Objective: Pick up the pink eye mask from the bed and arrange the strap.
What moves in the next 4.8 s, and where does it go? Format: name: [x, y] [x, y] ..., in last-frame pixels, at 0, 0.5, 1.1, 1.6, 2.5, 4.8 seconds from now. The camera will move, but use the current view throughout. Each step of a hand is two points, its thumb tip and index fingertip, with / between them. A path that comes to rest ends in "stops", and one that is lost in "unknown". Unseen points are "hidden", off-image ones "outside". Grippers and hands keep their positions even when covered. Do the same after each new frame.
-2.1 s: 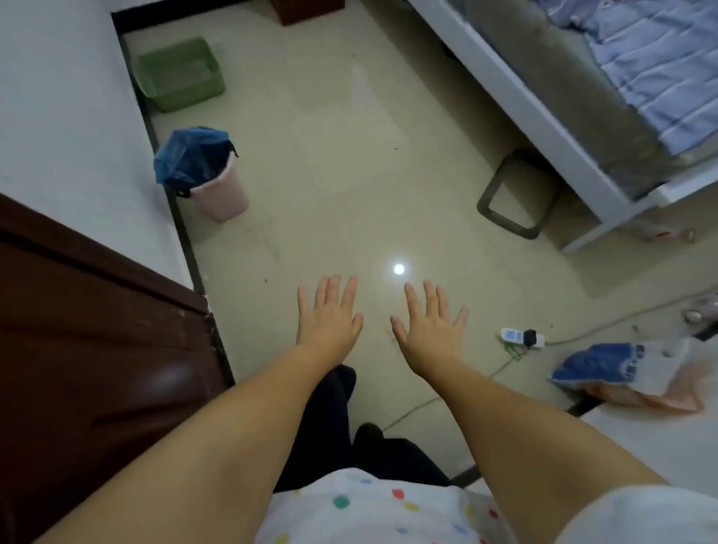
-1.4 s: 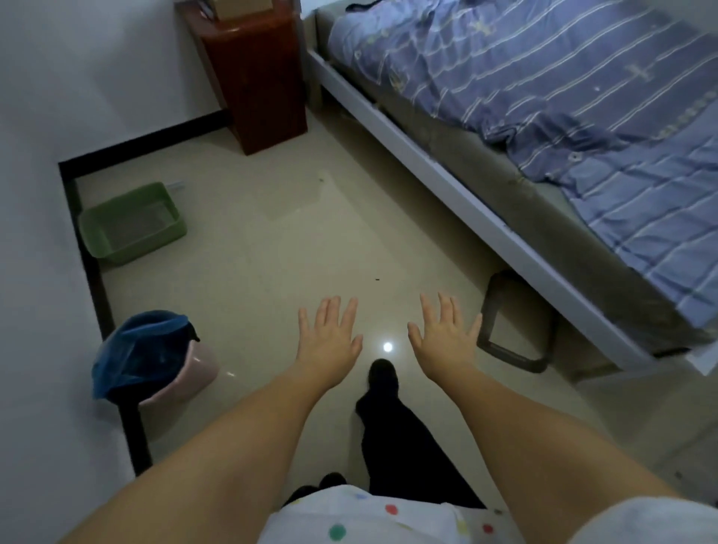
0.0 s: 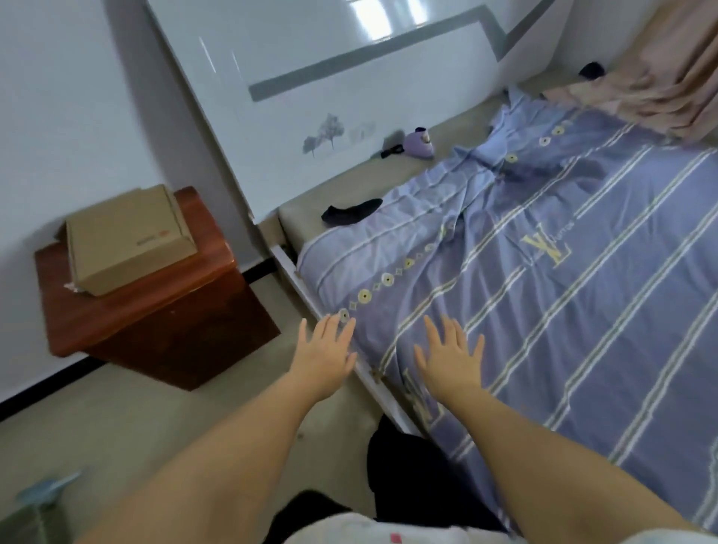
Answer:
pink eye mask: [352, 212] [352, 212] [369, 205] [376, 183] [298, 57] [346, 196]
left hand: [354, 348]/[350, 313] [362, 244]/[359, 228] [359, 207]/[355, 210] [368, 160]/[350, 147] [273, 63]/[320, 104] [319, 159]/[359, 132]
right hand: [417, 342]/[430, 313] [392, 267]/[398, 257] [388, 279]/[395, 266] [382, 167]/[387, 138] [304, 29]/[292, 25] [314, 162]/[305, 167]

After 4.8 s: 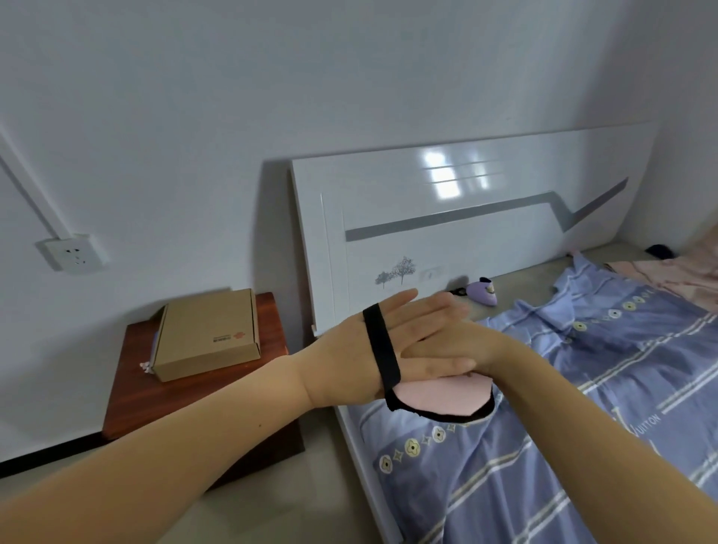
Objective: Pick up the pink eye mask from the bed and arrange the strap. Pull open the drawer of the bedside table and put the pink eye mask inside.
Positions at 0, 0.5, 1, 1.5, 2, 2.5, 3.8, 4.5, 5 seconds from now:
pink eye mask: [442, 393] [427, 367] [372, 361] [229, 400] [235, 431] [264, 404] [272, 456] [183, 447] [167, 436]
wooden bedside table drawer: [190, 427] [190, 427] [190, 427] [190, 427] [190, 427] [217, 424] [250, 464] [274, 465] [274, 465]
left hand: [428, 363]/[473, 354] [392, 341]/[412, 313] [348, 343]/[374, 336] [209, 392]/[231, 379] [141, 450]/[150, 439] [143, 448]/[147, 441] [139, 513]/[134, 493] [170, 454]/[171, 453] [166, 452]/[164, 430]
right hand: [410, 340]/[398, 338] [414, 311]/[416, 333] [378, 319]/[365, 336] [249, 389]/[237, 397] [249, 429]/[261, 438] [277, 397]/[281, 393] [287, 456]/[288, 453] [194, 439]/[200, 436] [217, 413]/[231, 406]

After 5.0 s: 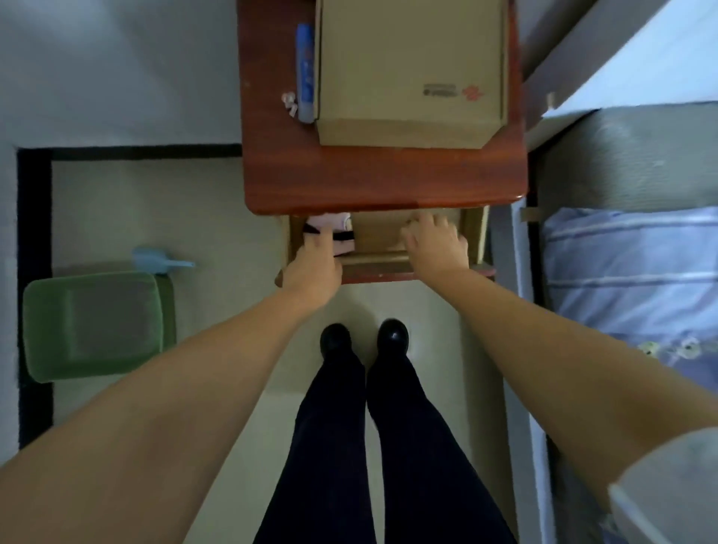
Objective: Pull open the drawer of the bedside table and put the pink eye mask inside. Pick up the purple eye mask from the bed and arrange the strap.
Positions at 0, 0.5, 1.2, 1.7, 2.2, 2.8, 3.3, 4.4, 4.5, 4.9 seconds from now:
left hand: [333, 256]/[326, 220] outside outside outside outside unknown
right hand: [407, 226]/[419, 215] outside outside outside outside unknown

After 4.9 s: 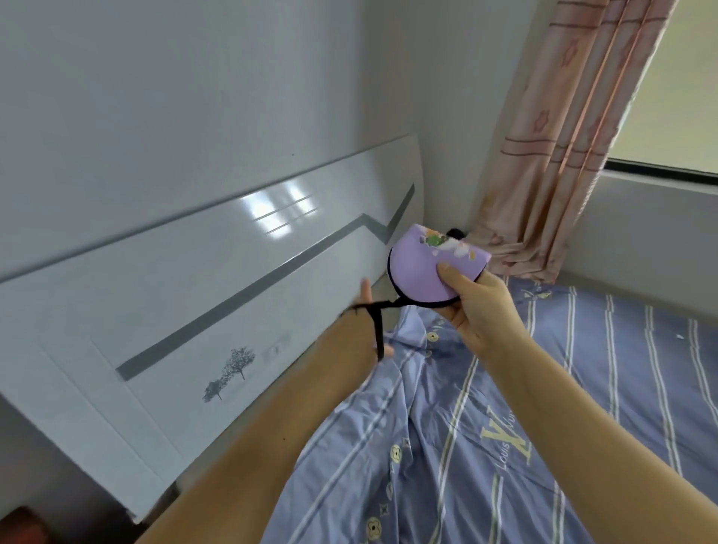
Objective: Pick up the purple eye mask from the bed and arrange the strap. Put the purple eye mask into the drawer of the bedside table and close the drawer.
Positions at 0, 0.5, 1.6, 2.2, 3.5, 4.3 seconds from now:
purple eye mask: [433, 266] [462, 362] [428, 372] [197, 498] outside outside
left hand: [397, 344]/[377, 286] [442, 336]/[443, 338] [379, 346]/[396, 327] [131, 516]/[186, 465] outside outside
right hand: [440, 265]/[436, 259] [422, 338]/[407, 337] [428, 319]/[408, 318] [224, 438]/[214, 458] outside outside

